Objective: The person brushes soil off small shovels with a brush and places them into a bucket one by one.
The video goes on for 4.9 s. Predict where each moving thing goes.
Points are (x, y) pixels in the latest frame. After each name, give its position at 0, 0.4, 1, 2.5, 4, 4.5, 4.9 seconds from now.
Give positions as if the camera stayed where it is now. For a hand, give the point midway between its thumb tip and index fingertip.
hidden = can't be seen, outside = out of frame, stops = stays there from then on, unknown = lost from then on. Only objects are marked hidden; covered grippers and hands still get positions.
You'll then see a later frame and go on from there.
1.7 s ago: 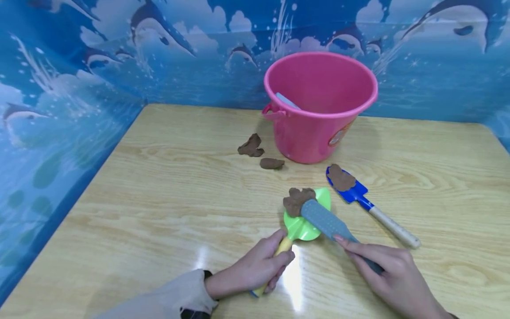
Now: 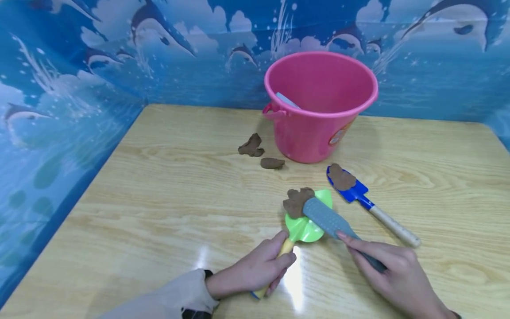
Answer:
gray-blue brush: (340, 228) (353, 222) (336, 230) (340, 227) (327, 236) (338, 227) (342, 224)
rounded lobed brown soil clump: (298, 202) (305, 204) (304, 202) (286, 204) stops
right hand: (348, 248) (354, 244) (344, 251) (346, 251) (338, 259) (345, 250) (346, 248)

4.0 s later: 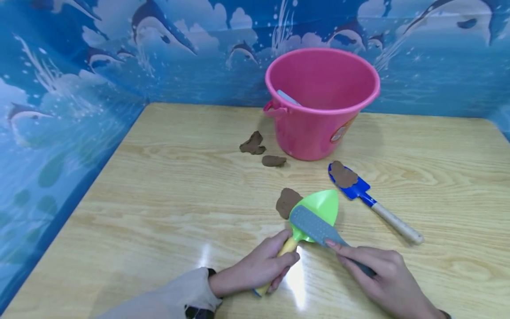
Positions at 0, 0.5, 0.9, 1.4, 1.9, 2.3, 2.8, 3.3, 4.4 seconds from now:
gray-blue brush: (328, 234) (340, 225) (343, 222) (329, 235) (336, 228) (331, 234) stops
right hand: (340, 256) (347, 248) (348, 246) (338, 257) (343, 251) (339, 255) stops

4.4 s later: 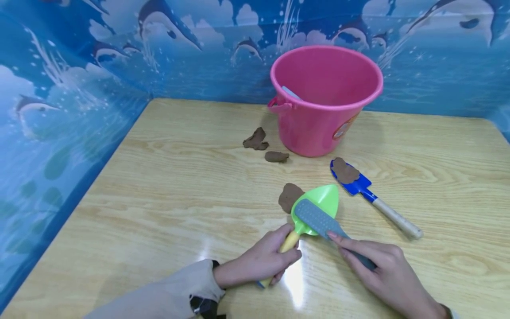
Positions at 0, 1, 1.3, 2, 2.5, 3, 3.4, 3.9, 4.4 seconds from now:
green shovel with yellow handle: (300, 229) (299, 231) (298, 226) (333, 69) (320, 70) (320, 100) (325, 102) (325, 106) (320, 106)
gray-blue brush: (331, 229) (327, 233) (369, 205) (373, 222) (372, 225) (371, 225) (369, 228) (388, 221) (483, 205)
left hand: (300, 253) (300, 252) (299, 248) (318, 93) (309, 80) (315, 87) (322, 93) (325, 97) unknown
right hand: (339, 249) (339, 252) (368, 224) (379, 244) (380, 250) (378, 250) (376, 251) (395, 241) (477, 215)

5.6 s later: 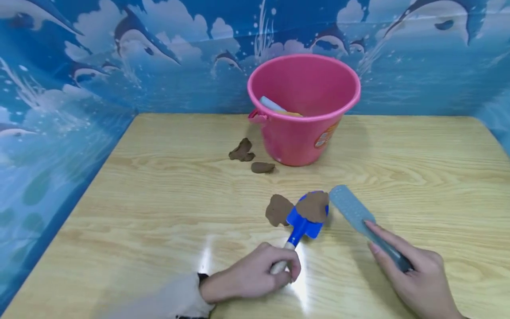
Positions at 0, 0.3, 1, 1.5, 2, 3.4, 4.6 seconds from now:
blue shovel with wooden handle: (296, 235) (299, 245) (300, 247) (298, 245) (295, 244) (301, 245) (299, 245)
gray-blue brush: (364, 221) (351, 222) (358, 220) (348, 228) (340, 233) (354, 226) (342, 236)
oblong flat brown soil clump: (313, 206) (315, 220) (320, 219) (313, 218) (309, 208) (315, 216) (316, 210)
left hand: (292, 276) (289, 294) (288, 297) (292, 294) (295, 290) (299, 292) (297, 296)
right hand: (372, 235) (356, 242) (364, 240) (355, 249) (352, 253) (356, 244) (350, 257)

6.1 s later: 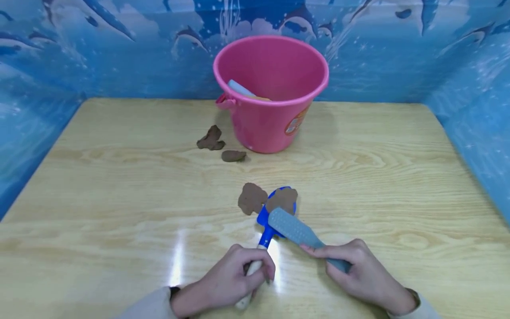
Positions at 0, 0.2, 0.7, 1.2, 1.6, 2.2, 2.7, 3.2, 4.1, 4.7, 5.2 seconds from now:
gray-blue brush: (304, 237) (297, 243) (311, 222) (308, 233) (308, 235) (306, 235) (328, 213) (316, 221) (323, 214) (318, 218) (312, 226)
left hand: (269, 278) (267, 273) (268, 279) (264, 280) (267, 272) (268, 265) (268, 265) (270, 274) stops
right hand: (314, 260) (309, 258) (316, 233) (313, 243) (312, 246) (312, 248) (328, 229) (322, 235) (326, 233) (323, 237) (318, 244)

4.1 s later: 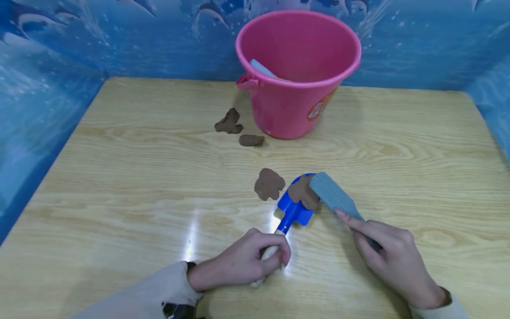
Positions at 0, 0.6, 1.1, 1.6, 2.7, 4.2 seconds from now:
blue shovel with wooden handle: (285, 224) (285, 223) (285, 223) (285, 223) (286, 224) (290, 236)
gray-blue brush: (344, 207) (338, 211) (331, 219) (343, 209) hidden hidden
oblong flat brown soil clump: (304, 192) (301, 187) (304, 185) (300, 187) (303, 186) (317, 198)
left hand: (282, 262) (282, 262) (283, 262) (282, 262) (282, 263) (280, 278)
right hand: (346, 228) (342, 230) (337, 237) (346, 227) unknown

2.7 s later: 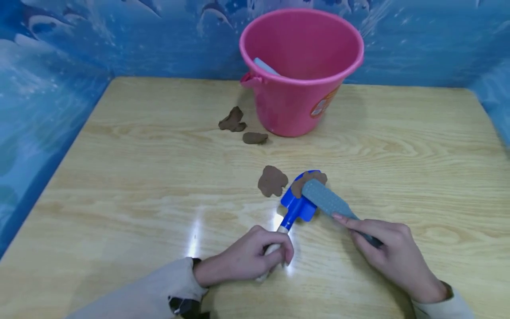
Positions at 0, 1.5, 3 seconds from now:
blue shovel with wooden handle: (289, 220) (293, 232) (290, 225)
oblong flat brown soil clump: (306, 183) (320, 195) (313, 201)
left hand: (286, 258) (283, 273) (285, 264)

